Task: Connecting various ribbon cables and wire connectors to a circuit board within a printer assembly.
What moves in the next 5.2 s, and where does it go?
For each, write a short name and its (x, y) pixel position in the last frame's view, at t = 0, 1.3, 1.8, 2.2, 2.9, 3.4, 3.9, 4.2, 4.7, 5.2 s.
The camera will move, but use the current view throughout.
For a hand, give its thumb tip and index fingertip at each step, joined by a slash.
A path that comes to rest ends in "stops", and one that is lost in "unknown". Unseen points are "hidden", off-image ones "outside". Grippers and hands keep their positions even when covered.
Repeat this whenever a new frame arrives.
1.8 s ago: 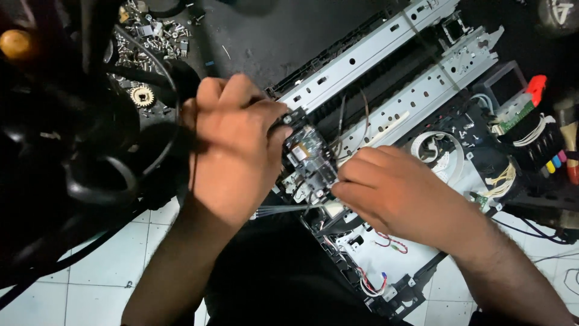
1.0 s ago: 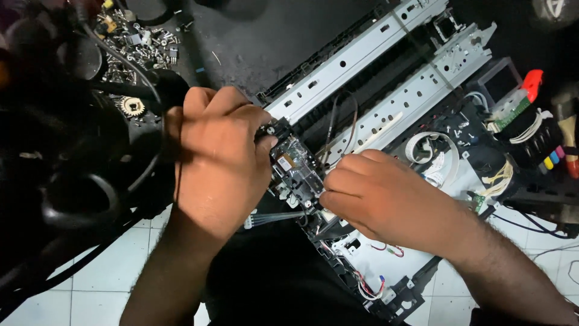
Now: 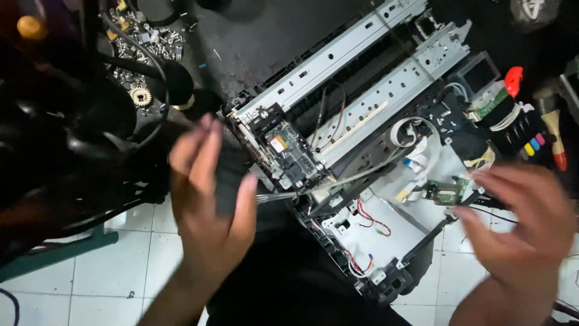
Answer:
open printer chassis with metal rails: (366, 149) (369, 141) (374, 135) (380, 140) (382, 157) stops
thin dark wire bundle: (332, 109) (332, 109) (332, 109) (332, 109) (319, 130) (329, 134) (333, 135) (331, 133) (326, 143) (330, 138)
left hand: (250, 169)/(214, 132) (317, 242)/(294, 211) (325, 253)/(303, 221) (322, 252)/(305, 220) (306, 204)/(278, 190) (293, 201)/(288, 195) (299, 200)/(287, 194) (291, 191)/(284, 185) (290, 190)/(281, 187) (297, 190)/(287, 188)
right hand: (450, 203)/(481, 175) (571, 139)/(562, 120) (550, 122)/(533, 111) (540, 116)/(533, 109) (342, 157)/(319, 129) (342, 143)/(338, 138) (348, 154)/(345, 149) (342, 147)/(337, 143) (330, 166)/(327, 163) (333, 153)/(324, 154)

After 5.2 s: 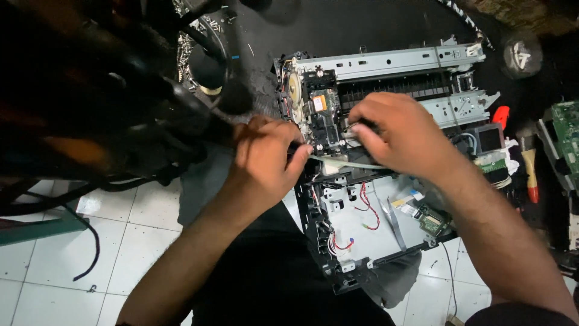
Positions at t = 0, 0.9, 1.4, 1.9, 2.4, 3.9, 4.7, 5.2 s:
thin dark wire bundle: (347, 131) (380, 124) (364, 132) (367, 132) (353, 134) (353, 130) (347, 135) (361, 122)
left hand: (308, 150)/(299, 146) (293, 157)/(287, 148) (291, 143)/(288, 133) (286, 157)/(282, 147) (262, 152)/(265, 138) (252, 151)/(253, 139) (302, 138)/(301, 134) (374, 140)/(387, 135)
right hand: (356, 130)/(348, 127) (443, 117)/(447, 117) (417, 117)/(422, 122) (413, 108)/(410, 111) (391, 120)/(390, 118) (378, 132)/(378, 132) (373, 144)/(368, 140) (394, 132)/(390, 115)

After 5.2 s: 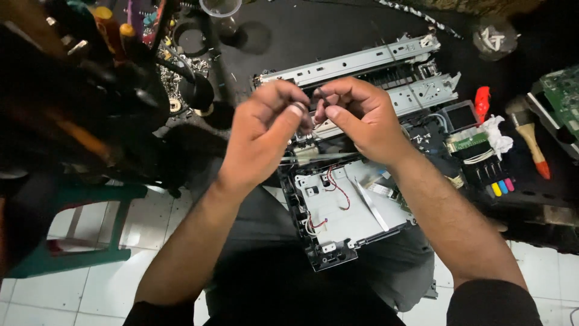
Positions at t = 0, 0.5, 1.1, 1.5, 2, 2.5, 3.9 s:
thin dark wire bundle: (312, 109) (330, 114) (311, 117) (321, 125) (316, 119) (303, 131) (305, 125)
left hand: (297, 109)/(307, 104) (332, 124)/(334, 131) (252, 155)/(266, 147) (271, 152)/(265, 138) (272, 146)/(270, 144) (286, 149)/(279, 144) (299, 129)/(302, 121)
right hand: (325, 107)/(320, 94) (329, 105)/(336, 80) (315, 116)/(309, 100) (328, 130)/(326, 123) (320, 119)/(322, 115) (309, 127)/(318, 131) (311, 120)/(309, 121)

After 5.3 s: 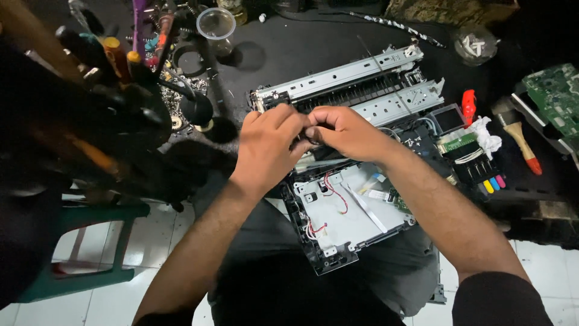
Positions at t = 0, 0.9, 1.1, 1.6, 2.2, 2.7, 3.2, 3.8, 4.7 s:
thin dark wire bundle: (307, 131) (307, 135) (308, 126) (288, 149) (298, 143) (294, 134) (295, 132) (301, 136) (302, 130)
left hand: (308, 142)/(306, 125) (268, 150)/(265, 150) (267, 154)/(262, 155) (272, 144)/(263, 159) (286, 139)/(286, 147) (283, 139)/(279, 127) (280, 145)/(280, 144) (294, 145)/(299, 133) (290, 139)/(293, 130)
right hand: (307, 135)/(310, 144) (325, 129)/(324, 131) (324, 127)/(327, 126) (310, 148)/(320, 156) (306, 155)/(307, 146) (309, 147)/(297, 126) (317, 126)/(314, 130) (313, 135)/(308, 127) (309, 132)/(296, 125)

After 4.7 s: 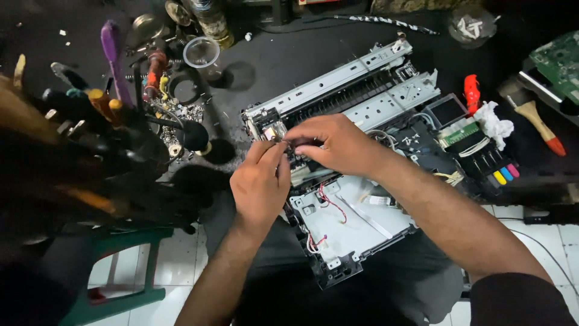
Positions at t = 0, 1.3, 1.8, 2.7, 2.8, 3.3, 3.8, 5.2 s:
thin dark wire bundle: (289, 145) (291, 149) (295, 152) (292, 157) (292, 156) (302, 142) stops
left hand: (281, 154)/(283, 145) (299, 159)/(285, 153) (294, 153)/(297, 151) (251, 182)/(252, 178) (254, 185)/(255, 181) (247, 135)/(232, 109) (246, 116)/(236, 102) (268, 121)/(251, 91)
right hand: (297, 146)/(283, 141) (298, 144)/(300, 153) (300, 146)/(297, 153) (310, 136)/(306, 143) (310, 137)/(307, 142) (344, 157)/(335, 133) (429, 257)/(438, 234) (436, 257)/(442, 241)

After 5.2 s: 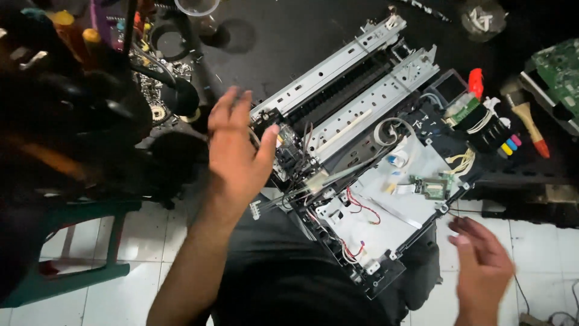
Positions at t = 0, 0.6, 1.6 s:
left hand: (275, 127)/(248, 94) (278, 116)/(277, 103) (273, 114)/(266, 109)
right hand: (463, 237)/(464, 221) (323, 170)/(321, 164) (325, 161)/(333, 167)

